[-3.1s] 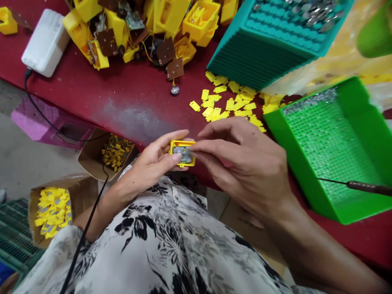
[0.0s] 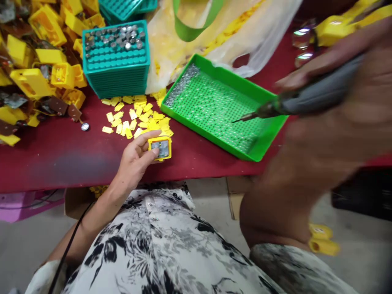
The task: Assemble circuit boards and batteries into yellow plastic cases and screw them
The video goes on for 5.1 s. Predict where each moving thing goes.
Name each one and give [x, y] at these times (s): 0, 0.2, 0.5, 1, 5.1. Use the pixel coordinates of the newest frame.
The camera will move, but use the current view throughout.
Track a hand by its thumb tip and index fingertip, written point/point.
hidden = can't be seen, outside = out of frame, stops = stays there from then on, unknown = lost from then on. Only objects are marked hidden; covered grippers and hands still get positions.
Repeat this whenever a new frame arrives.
yellow plastic case: [160, 149] [161, 149] [162, 149] [161, 149] [119, 168]
left hand: [162, 148]/[161, 133] [166, 147]/[163, 134] [168, 146]/[163, 135] [165, 146]/[162, 134] [118, 162]/[128, 144]

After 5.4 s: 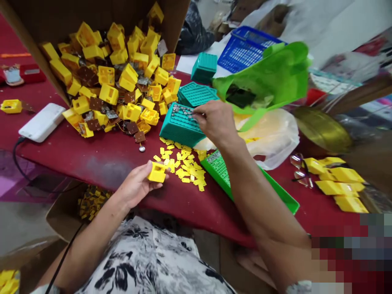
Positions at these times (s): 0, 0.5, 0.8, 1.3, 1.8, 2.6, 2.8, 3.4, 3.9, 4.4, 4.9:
left hand: [155, 161]/[165, 165] [148, 163]/[157, 161] [152, 166]/[160, 163] [157, 165]/[162, 163] [157, 167]/[163, 163] [160, 167]/[164, 168] [162, 169]/[167, 168] [163, 170]/[168, 168] [154, 164]/[162, 163] [155, 165]/[162, 163] [159, 166]/[162, 162]
right hand: [196, 117]/[191, 115] [196, 120]/[194, 119] [197, 116]/[194, 116] [164, 163]/[158, 162] [166, 167]/[161, 165] [167, 169]/[165, 170] [164, 170]/[165, 173] [165, 171]/[173, 173] [203, 120]/[200, 121] [196, 121]/[194, 123] [162, 165]/[164, 168]

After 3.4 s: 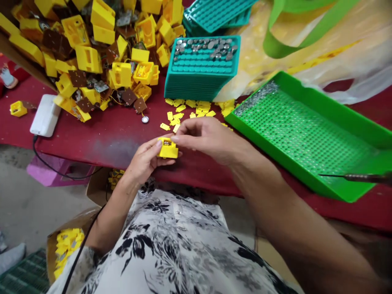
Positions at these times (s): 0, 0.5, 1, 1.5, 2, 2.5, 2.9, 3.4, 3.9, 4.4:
yellow plastic case: [168, 149] [164, 142] [164, 142] [166, 142] [169, 147] [170, 150] [171, 153] [154, 149] [160, 143] [164, 148]
small yellow battery cover: hidden hidden hidden hidden hidden hidden hidden hidden [184, 130] [171, 144]
left hand: [167, 140]/[176, 136] [157, 135]/[167, 131] [158, 136]/[166, 132] [163, 136]/[166, 131] [169, 140]/[174, 134] [171, 143]/[174, 137] [175, 151]/[172, 137] [160, 146]/[155, 135] [167, 145]/[161, 132] [170, 150]/[166, 133]
right hand: [170, 140]/[180, 141] [218, 53]/[213, 57] [207, 59]/[205, 64] [165, 135]/[169, 138] [166, 142]/[179, 139] [183, 144]/[184, 145] [186, 142]/[185, 147] [183, 127]/[180, 134] [186, 132]/[181, 131] [175, 143]/[175, 142]

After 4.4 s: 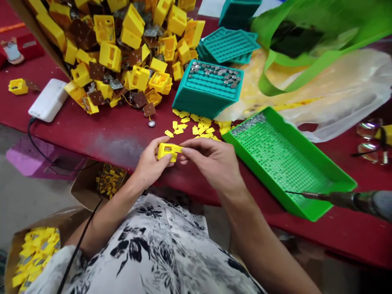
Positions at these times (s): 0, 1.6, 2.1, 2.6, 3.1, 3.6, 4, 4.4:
yellow plastic case: [167, 153] [180, 165] [194, 158] [204, 156] [204, 155] [207, 154] [202, 160] [202, 158]
grey electric screwdriver: [364, 202] [364, 202] hidden outside outside outside outside outside
left hand: [173, 155]/[171, 139] [186, 173]/[188, 154] [206, 157]/[195, 144] [218, 154]/[206, 144] [218, 153]/[205, 144] [221, 149]/[207, 143] [213, 151]/[203, 149] [214, 150]/[201, 149]
right hand: [180, 149]/[180, 148] [183, 163]/[181, 160] unknown

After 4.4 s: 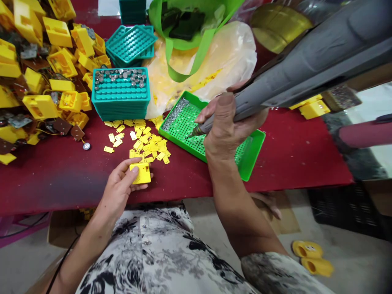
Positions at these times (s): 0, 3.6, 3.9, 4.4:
yellow plastic case: [140, 173] [155, 193] [160, 196] [96, 230]
grey electric screwdriver: [297, 73] hidden [269, 207] hidden
left hand: [143, 165]/[141, 161] [153, 188]/[162, 180] [158, 191]/[168, 184] [96, 229]/[103, 226]

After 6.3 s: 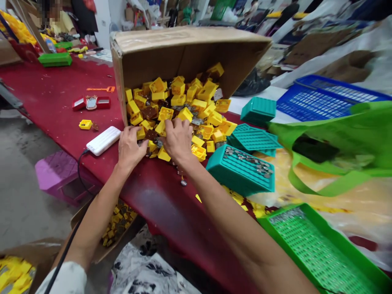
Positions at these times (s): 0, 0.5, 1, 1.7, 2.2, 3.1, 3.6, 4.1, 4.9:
yellow plastic case: hidden hidden [188, 194] [164, 188] [173, 188] [185, 203] [200, 225] [203, 229] [202, 234]
small circuit board with wired buzzer: hidden hidden [198, 225] [182, 195] [185, 193] [193, 191] [188, 207] [194, 210] [198, 214]
left hand: [144, 140]/[142, 130] [146, 149]/[146, 141] [191, 199]/[197, 183] [170, 179]/[165, 180] [174, 183]/[175, 182] [179, 195]/[190, 199] [197, 221]/[201, 218] [204, 227]/[208, 225] [222, 240]/[209, 233]
right hand: [163, 133]/[163, 127] [183, 131]/[188, 125] [194, 188]/[195, 202] [181, 216]/[182, 214] [199, 200]/[195, 202] [208, 199]/[204, 198] [210, 224]/[204, 224] [215, 234]/[201, 227] [221, 248]/[206, 240]

